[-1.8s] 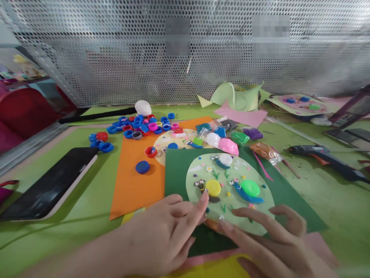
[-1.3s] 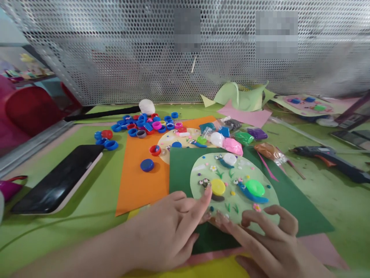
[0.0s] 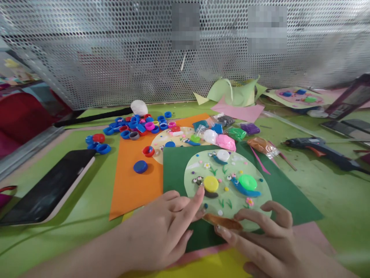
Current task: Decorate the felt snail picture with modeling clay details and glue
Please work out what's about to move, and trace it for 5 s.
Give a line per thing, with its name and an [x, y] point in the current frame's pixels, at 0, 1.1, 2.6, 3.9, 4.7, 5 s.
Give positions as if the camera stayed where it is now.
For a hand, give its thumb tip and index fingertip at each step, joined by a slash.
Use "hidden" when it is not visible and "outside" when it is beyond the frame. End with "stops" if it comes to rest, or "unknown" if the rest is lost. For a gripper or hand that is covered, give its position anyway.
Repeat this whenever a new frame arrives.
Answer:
brown clay strip: [223, 222] [226, 224] [215, 210] hidden hidden [207, 213]
green sheet with snail picture: [226, 188] [228, 188] [222, 177] stops
left hand: [186, 226]/[206, 192] [187, 220]/[207, 190] [183, 219]/[194, 173] [184, 223]/[192, 172] [186, 219]/[194, 173] [187, 223]/[193, 172]
right hand: [248, 245]/[221, 231] [277, 239]/[248, 219] [225, 224]/[204, 196] [238, 223]/[212, 199] [230, 228]/[204, 196] [229, 240]/[205, 198]

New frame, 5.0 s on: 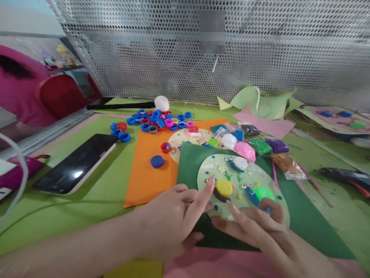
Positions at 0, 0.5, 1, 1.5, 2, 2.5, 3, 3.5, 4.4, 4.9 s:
brown clay strip: [227, 231] [231, 232] [235, 234] [229, 228] [232, 229] [237, 230] [234, 231] [240, 227] stops
left hand: [197, 232]/[217, 182] [198, 230]/[216, 182] [196, 230]/[216, 182] [196, 228]/[217, 182] [195, 225]/[218, 184] [195, 225]/[217, 185] [195, 224]/[218, 185] [199, 223]/[216, 186] [198, 217]/[216, 185] [197, 215]/[218, 185]
right hand: [247, 270]/[230, 215] [239, 256]/[222, 207] [250, 265]/[240, 211] [261, 265]/[233, 223] outside/[255, 232] [255, 271]/[243, 210] outside/[248, 219] outside/[256, 218] outside/[257, 231] outside/[258, 218]

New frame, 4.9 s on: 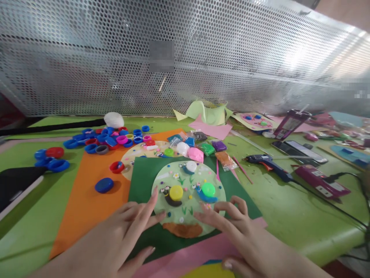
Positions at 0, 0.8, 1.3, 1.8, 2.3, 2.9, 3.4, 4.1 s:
left hand: [146, 232]/[158, 196] [144, 237]/[157, 195] [145, 236]/[158, 195] [146, 236]/[159, 195] [145, 236]/[160, 196] [144, 234]/[155, 198] [142, 234]/[155, 199] [140, 237]/[160, 197]
right hand: [219, 269]/[199, 214] [208, 263]/[183, 248] outside/[193, 226] [218, 268]/[199, 222] [227, 253]/[209, 210] [217, 256]/[200, 225] [219, 258]/[200, 228] [201, 271]/[181, 224]

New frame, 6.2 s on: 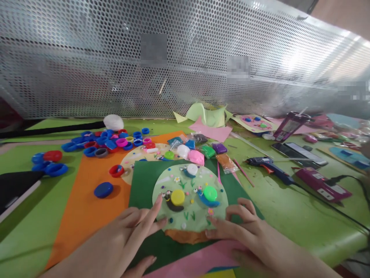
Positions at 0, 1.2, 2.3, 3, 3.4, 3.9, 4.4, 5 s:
right hand: [229, 246]/[205, 220] [232, 250]/[206, 225] [235, 252]/[212, 221] [235, 270]/[214, 221] [233, 271]/[210, 226] [239, 262]/[217, 221] outside/[191, 236] outside/[194, 224]

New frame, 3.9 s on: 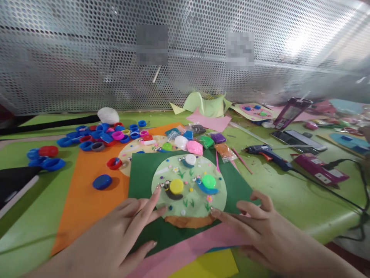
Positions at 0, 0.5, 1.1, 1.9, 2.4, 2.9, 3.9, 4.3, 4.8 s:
bag of brown modeling clay: [225, 152] [225, 152] [225, 152] [225, 152] [225, 152] [221, 148] [227, 154] [212, 153] hidden
brown clay strip: [189, 222] [183, 223] [180, 223] [190, 223] [200, 228] stops
left hand: [150, 233]/[161, 194] [145, 227]/[160, 191] [147, 229]/[160, 192] [152, 234]/[162, 192] [149, 236]/[160, 201] [145, 227]/[146, 197] [220, 168]/[227, 128] [210, 162]/[212, 120] [213, 179]/[210, 132]
right hand: [236, 244]/[215, 208] outside/[189, 222] [216, 275]/[192, 211] [240, 243]/[221, 200] [234, 159]/[228, 147] [221, 154]/[222, 137] [232, 147]/[217, 151] [222, 159]/[228, 149] [214, 173]/[218, 181]

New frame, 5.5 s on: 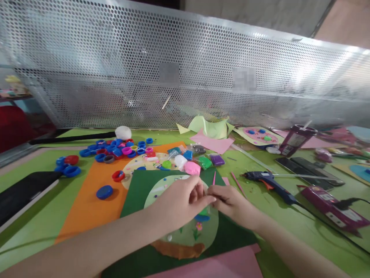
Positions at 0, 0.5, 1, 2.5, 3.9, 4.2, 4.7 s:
bag of brown modeling clay: hidden [205, 183] [206, 187] [217, 189] [217, 176] [215, 180] [212, 186]
left hand: [212, 199]/[203, 198] [211, 198]/[203, 212] [205, 196]/[196, 206] [201, 188]/[198, 147] [201, 175]/[199, 148] [200, 180]/[207, 144] [196, 185]/[201, 148]
right hand: [211, 199]/[217, 207] [215, 203]/[226, 213] [223, 193]/[229, 207] [212, 195]/[208, 184] [217, 184]/[214, 172] [215, 191]/[210, 173] [212, 196]/[206, 180]

